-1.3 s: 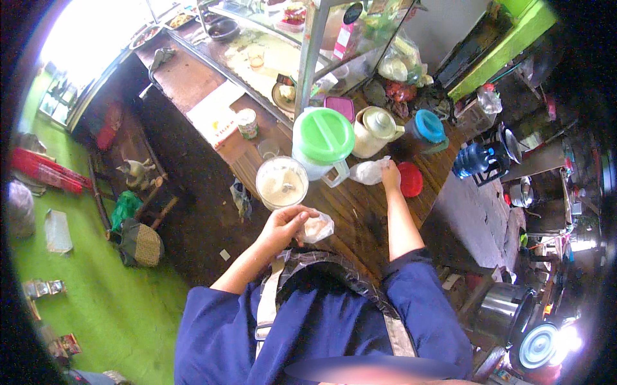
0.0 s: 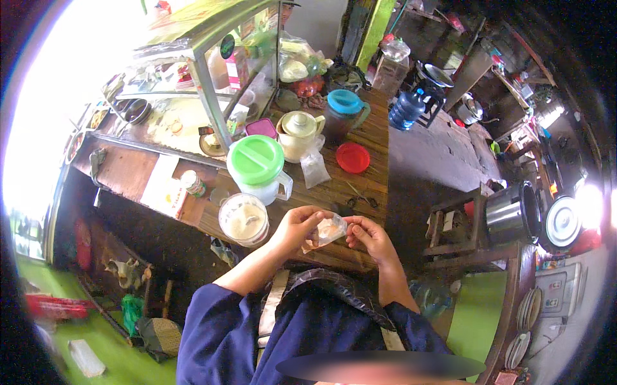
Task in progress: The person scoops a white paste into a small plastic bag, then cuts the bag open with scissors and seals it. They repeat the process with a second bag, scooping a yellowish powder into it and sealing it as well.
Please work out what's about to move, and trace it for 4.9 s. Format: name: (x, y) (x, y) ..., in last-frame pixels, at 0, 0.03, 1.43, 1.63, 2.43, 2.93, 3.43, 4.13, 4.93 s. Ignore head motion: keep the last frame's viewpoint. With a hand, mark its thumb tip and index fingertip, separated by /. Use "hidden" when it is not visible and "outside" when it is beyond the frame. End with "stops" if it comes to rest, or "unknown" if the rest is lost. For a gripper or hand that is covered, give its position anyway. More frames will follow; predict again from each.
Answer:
small clear bag with yellowish contents: (327, 230) (330, 232) (330, 319) (303, 324) (247, 304) (220, 302) (172, 302) (131, 262) (124, 224)
left hand: (321, 214)/(329, 217) (326, 215)/(334, 218) (322, 316)/(329, 313) (296, 313)/(302, 308) (230, 299)/(227, 295) (208, 295)/(227, 290) (172, 309)/(172, 312) (129, 275)/(130, 280) (121, 219)/(120, 219)
right hand: (353, 227)/(343, 220) (355, 229)/(345, 222) (345, 293)/(336, 283) (313, 316)/(306, 304) (249, 291)/(236, 282) (221, 301)/(214, 299) (174, 268)/(172, 258) (134, 243)/(133, 243) (122, 220)/(124, 215)

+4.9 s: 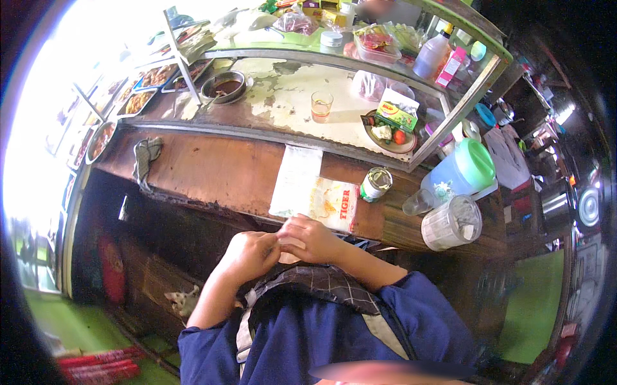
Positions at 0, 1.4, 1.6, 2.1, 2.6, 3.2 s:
small clear bag with yellowish contents: (288, 254) (249, 168) (250, 167) (250, 169) (324, 219) (438, 360)
long clear packet of red straws: hidden hidden hidden (423, 37) (358, 144) (466, 325)
left hand: (278, 247)/(271, 248) (241, 159)/(245, 164) (243, 157)/(246, 163) (242, 156)/(249, 157) (323, 201)/(326, 216) (451, 348)/(449, 346)
right hand: (283, 248)/(282, 239) (426, 28)/(429, 27) (435, 13)/(439, 11) (445, 70)/(442, 65) (419, 211)/(427, 204) (454, 373)/(455, 369)

